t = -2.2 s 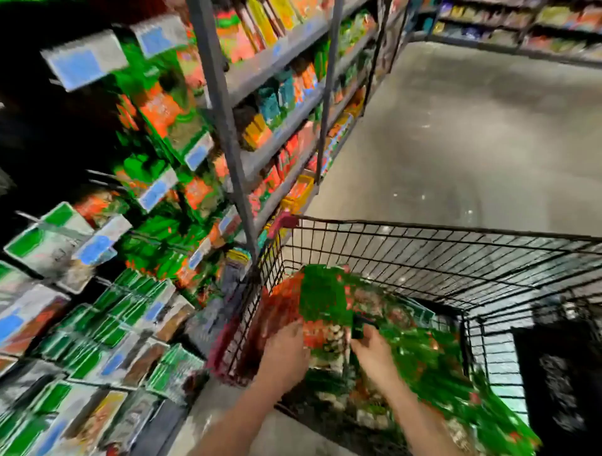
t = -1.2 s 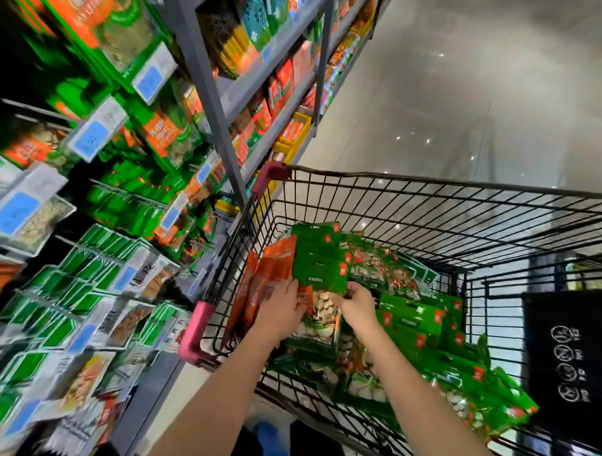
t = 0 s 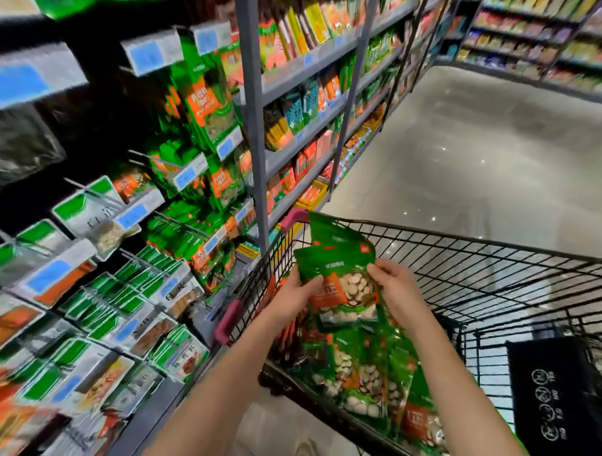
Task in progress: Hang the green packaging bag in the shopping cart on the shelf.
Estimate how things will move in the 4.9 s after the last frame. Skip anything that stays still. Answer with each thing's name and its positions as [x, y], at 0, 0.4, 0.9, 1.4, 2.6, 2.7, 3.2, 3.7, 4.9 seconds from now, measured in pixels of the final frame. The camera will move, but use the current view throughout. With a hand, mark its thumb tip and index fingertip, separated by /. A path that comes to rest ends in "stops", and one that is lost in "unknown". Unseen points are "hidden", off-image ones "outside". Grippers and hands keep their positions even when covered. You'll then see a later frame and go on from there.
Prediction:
green spice bag with orange label: [340, 289] [309, 275] [213, 267] [186, 249] [192, 232] [191, 232] [189, 229] [181, 232] [173, 235]
green spice bag with orange label: [337, 235] [301, 218] [209, 216] [190, 217] [202, 185] [201, 183] [194, 180] [195, 184] [172, 180]
left hand: [323, 275]/[314, 261] [293, 257]/[283, 245] [205, 256]/[189, 246] [180, 251]/[174, 245] [190, 229]/[188, 228] [189, 229]/[187, 226] [185, 225]/[181, 223] [178, 228]/[177, 228] [166, 230]/[168, 230]
right hand: [363, 267]/[358, 268] [330, 237]/[323, 243] [232, 235]/[230, 238] [214, 219]/[209, 218] [210, 178]/[213, 174] [211, 178]/[214, 174] [199, 175]/[207, 167] [204, 171]/[207, 169] [189, 170]/[194, 171]

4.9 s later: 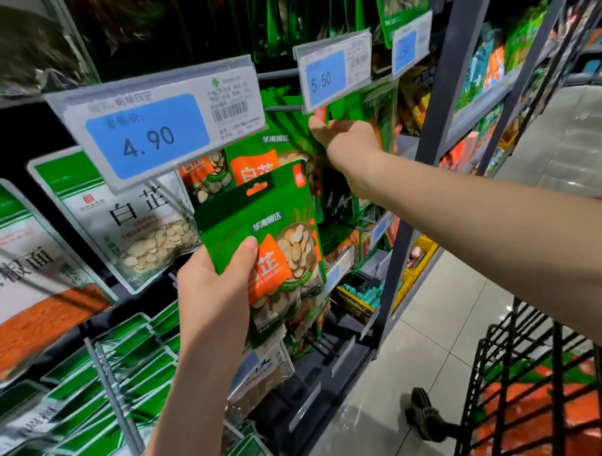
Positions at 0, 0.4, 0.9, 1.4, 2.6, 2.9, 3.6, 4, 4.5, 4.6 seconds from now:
green spice bag with orange label: [266, 249] [279, 241] [312, 194] [316, 188] [313, 212] [312, 214] [318, 191] [317, 190] [279, 177] [278, 178]
left hand: [251, 235]/[256, 236] [260, 223]/[260, 227] [280, 160]/[268, 192] [280, 138]/[277, 185] [283, 167]/[276, 206] [273, 167]/[265, 204] [286, 126]/[285, 172] [278, 133]/[236, 124] [262, 203]/[238, 152] [256, 209]/[236, 151]
right hand: [309, 119]/[314, 128] [323, 174]/[318, 180] [348, 126]/[339, 130] [339, 107]/[339, 121] [344, 130]/[347, 143] [343, 127]/[352, 148] [354, 99]/[387, 128] [350, 109]/[366, 126] [296, 189]/[289, 160] [293, 191]/[289, 160]

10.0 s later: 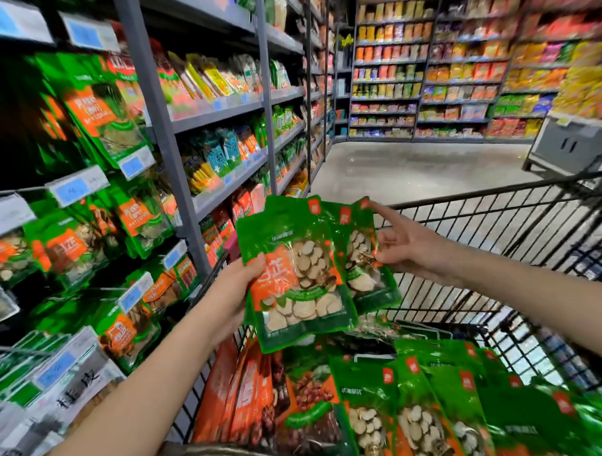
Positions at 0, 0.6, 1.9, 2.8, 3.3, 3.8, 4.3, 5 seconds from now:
green spice bag with orange label: [294, 277] [220, 252] [77, 298] [75, 302] [69, 299] [67, 295] [64, 296] [71, 294]
green spice bag with orange label: [296, 207] [248, 159] [43, 233] [44, 244] [39, 238] [39, 235] [34, 236] [49, 233]
green spice bag with orange label: [362, 256] [278, 215] [100, 235] [95, 218] [99, 216] [93, 211] [84, 210] [50, 217]
left hand: [267, 256]/[279, 255] [168, 222]/[184, 229] [38, 286]/[50, 283] [37, 289]/[49, 292] [30, 284]/[41, 291] [31, 280]/[39, 291] stops
right hand: [375, 262]/[358, 207] [292, 186]/[277, 218] [122, 236]/[121, 239] [122, 204]/[130, 205] [120, 200]/[125, 204] [115, 193]/[123, 203] [109, 205]/[112, 220] [85, 235]/[82, 246]

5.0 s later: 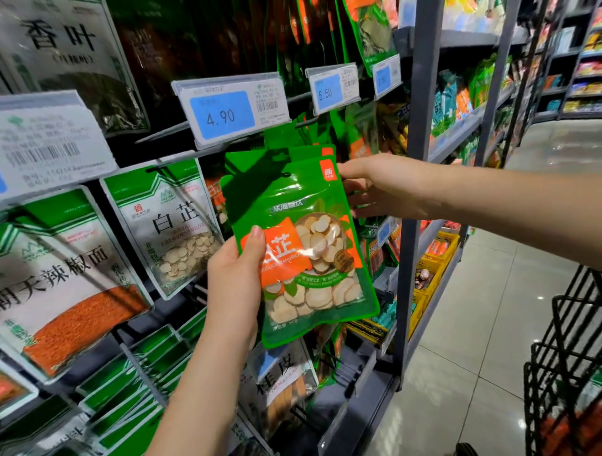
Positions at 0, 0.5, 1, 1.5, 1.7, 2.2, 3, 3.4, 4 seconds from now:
green spice bag with orange label: [303, 254] [310, 247] [300, 244] [292, 246] [294, 247] [290, 242] [314, 226] [325, 186] [322, 186]
green spice bag with orange label: [287, 160] [344, 171] [336, 164] [331, 171] [330, 167] [333, 167] [291, 138] hidden hidden
left hand: [261, 225]/[268, 245] [276, 218]/[291, 231] [269, 216]/[282, 226] [257, 216]/[270, 231] [261, 216]/[273, 234] [257, 212]/[270, 229] [280, 193]/[289, 211] [304, 155]/[306, 178] [296, 150]/[305, 178]
right hand: [325, 170]/[316, 187] [361, 138]/[348, 144] [362, 116]/[353, 130] [347, 126]/[348, 130] [356, 119]/[358, 137] [350, 113]/[353, 127] [329, 156]/[327, 166] [346, 116]/[358, 126] [348, 118]/[354, 129]

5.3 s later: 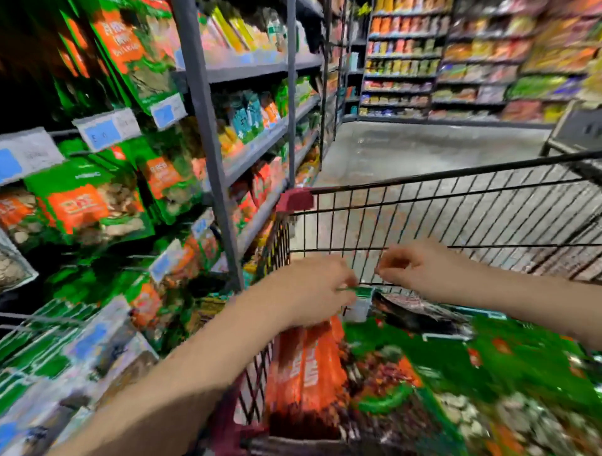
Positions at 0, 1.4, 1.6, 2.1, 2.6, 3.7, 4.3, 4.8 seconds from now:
bunch of green spice bags: hidden [424, 268] [439, 254] [436, 261] [428, 276] [383, 275] [432, 249] [466, 246]
bunch of green spice bags: hidden [510, 418] [510, 418] [510, 418] [510, 418] [499, 414] [546, 281] [573, 277]
left hand: [357, 287]/[351, 283] [399, 354]/[368, 315] [410, 317]/[380, 312] [444, 259]/[444, 264] [438, 279]/[409, 258] [371, 273]/[366, 257] [407, 237]/[407, 224] [434, 222]/[435, 216]
right hand: [376, 270]/[376, 277] [438, 244]/[434, 246] [462, 220]/[456, 225] [481, 316]/[481, 304] [482, 331]/[514, 339] [446, 371]/[440, 320] [542, 235]/[544, 234] [539, 192]/[545, 204]

